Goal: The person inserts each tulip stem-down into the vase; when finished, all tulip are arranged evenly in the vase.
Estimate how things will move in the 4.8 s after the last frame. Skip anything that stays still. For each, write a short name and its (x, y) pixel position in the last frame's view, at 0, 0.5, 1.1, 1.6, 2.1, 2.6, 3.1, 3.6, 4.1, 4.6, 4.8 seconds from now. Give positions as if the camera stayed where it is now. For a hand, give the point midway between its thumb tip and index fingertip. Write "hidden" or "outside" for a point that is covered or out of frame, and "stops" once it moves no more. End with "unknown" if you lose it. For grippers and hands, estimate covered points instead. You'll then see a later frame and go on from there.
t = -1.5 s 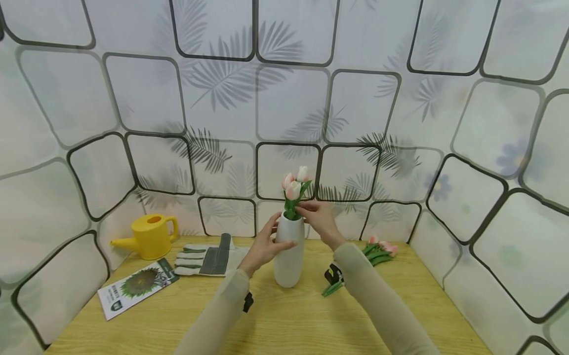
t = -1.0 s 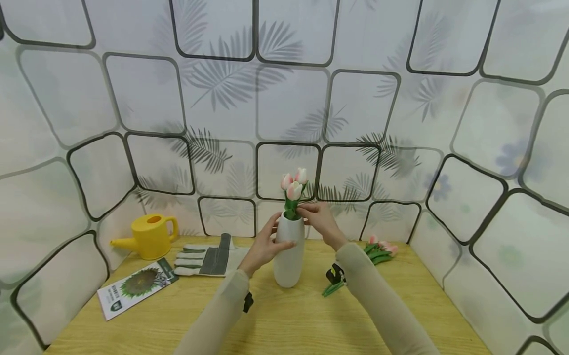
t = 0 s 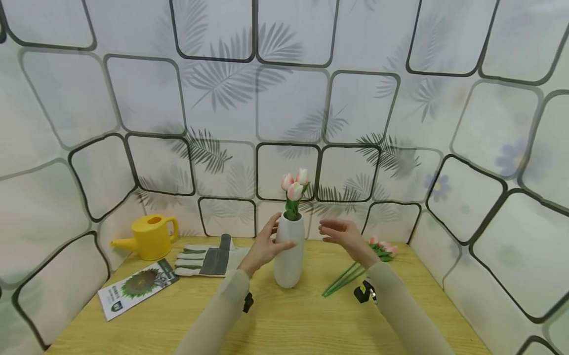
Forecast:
pink tulip: (379, 249) (379, 249) (379, 249) (379, 249) (355, 261) (361, 266) (363, 259) (360, 244) (351, 242) (352, 222) (355, 216)
right hand: (321, 225) (340, 241) (360, 256) (365, 264) (366, 265) (368, 258) (372, 252) (367, 242) (363, 234) (362, 219) (360, 213)

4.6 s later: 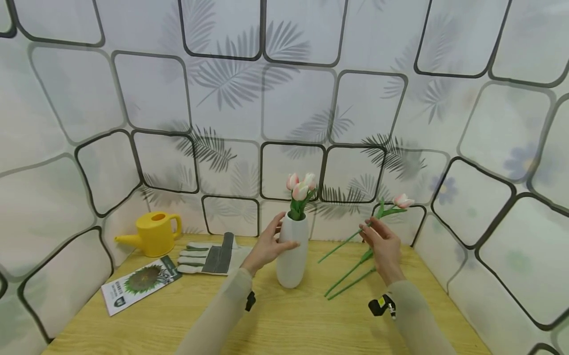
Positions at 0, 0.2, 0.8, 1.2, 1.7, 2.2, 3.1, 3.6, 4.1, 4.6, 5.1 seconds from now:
pink tulip: (368, 225) (367, 219) (369, 199) (370, 187) (358, 177) (344, 178) (327, 183) (321, 186) (319, 188) stops
right hand: (366, 220) (365, 214) (365, 195) (363, 184) (350, 178) (333, 183) (315, 194) (308, 201) (309, 201) (307, 203) (305, 205)

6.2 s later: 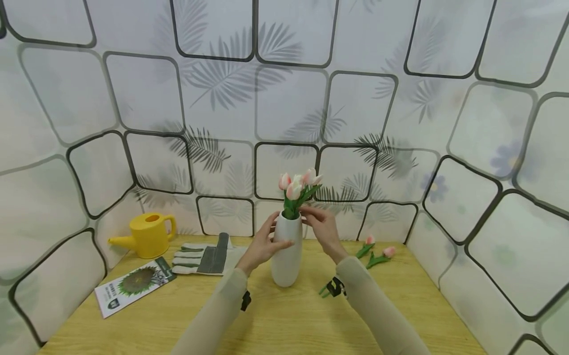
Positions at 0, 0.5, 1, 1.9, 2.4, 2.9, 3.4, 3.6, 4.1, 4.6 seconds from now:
pink tulip: (371, 263) (371, 263) (371, 263) (371, 263) (371, 263) (361, 267) (361, 271) (361, 272) (364, 266) (363, 257)
right hand: (302, 209) (311, 219) (325, 232) (354, 256) (366, 269) (368, 270) (368, 271) (367, 271) (367, 264) (370, 256)

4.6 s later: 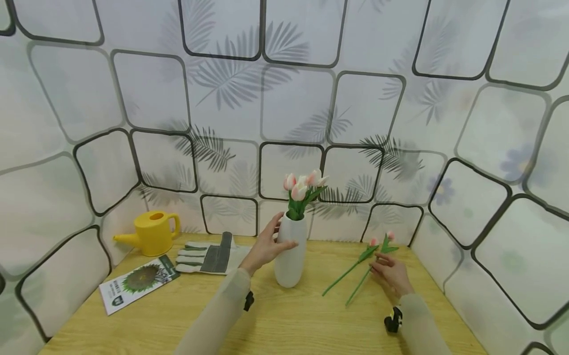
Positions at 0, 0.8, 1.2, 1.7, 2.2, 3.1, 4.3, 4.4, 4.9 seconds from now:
pink tulip: (373, 264) (368, 242) (365, 228) (368, 215) (370, 200) (358, 180) (325, 188) (323, 189) (320, 192)
right hand: (374, 258) (365, 236) (365, 222) (368, 207) (371, 191) (346, 182) (308, 201) (307, 202) (308, 206)

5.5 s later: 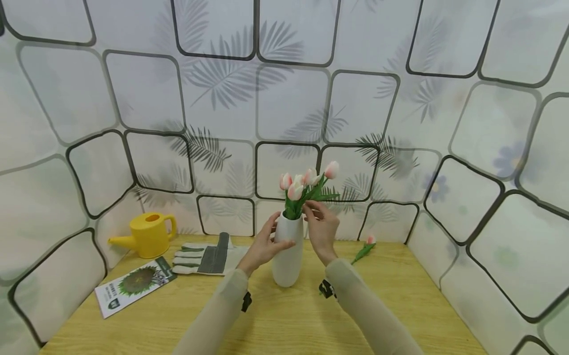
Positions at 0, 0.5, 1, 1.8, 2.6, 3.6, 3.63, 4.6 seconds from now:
right hand: (303, 203) (304, 203) (302, 206) (313, 224) (339, 244) (360, 264) stops

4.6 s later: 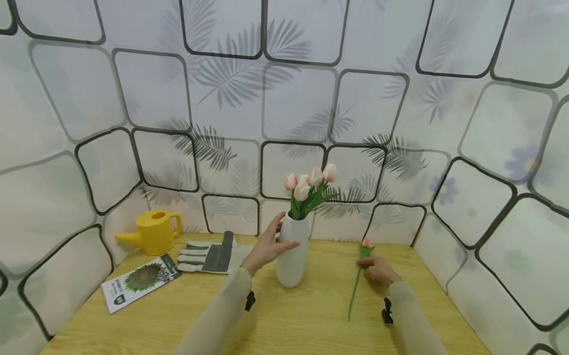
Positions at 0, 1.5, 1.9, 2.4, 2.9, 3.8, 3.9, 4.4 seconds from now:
pink tulip: (360, 269) (358, 244) (360, 231) (372, 215) (377, 203) (366, 182) (363, 182) (344, 187)
right hand: (362, 267) (362, 235) (363, 221) (380, 207) (381, 196) (354, 185) (350, 184) (330, 194)

